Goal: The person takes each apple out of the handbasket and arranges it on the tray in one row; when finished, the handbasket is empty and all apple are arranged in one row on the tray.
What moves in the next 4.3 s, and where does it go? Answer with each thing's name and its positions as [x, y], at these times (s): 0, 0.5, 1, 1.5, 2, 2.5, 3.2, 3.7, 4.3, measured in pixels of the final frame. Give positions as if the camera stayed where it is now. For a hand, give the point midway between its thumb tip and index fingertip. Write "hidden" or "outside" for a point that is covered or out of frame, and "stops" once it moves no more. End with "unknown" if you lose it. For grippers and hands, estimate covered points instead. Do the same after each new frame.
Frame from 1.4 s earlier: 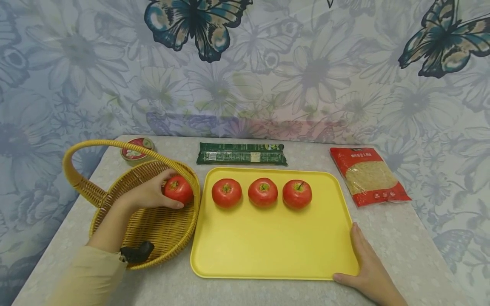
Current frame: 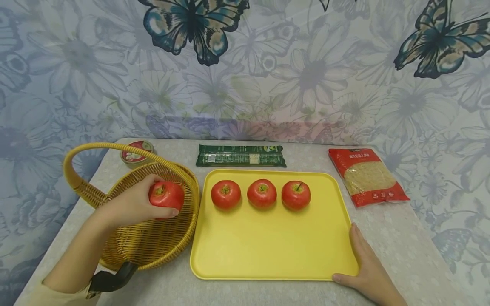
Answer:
red apple: [166, 196] [156, 220] [179, 237] [235, 227] [276, 213] [317, 202] [334, 193] [334, 197] [333, 201]
left hand: [166, 196] [160, 219] [185, 237] [238, 226] [278, 213] [315, 201] [331, 194] [331, 198] [332, 201]

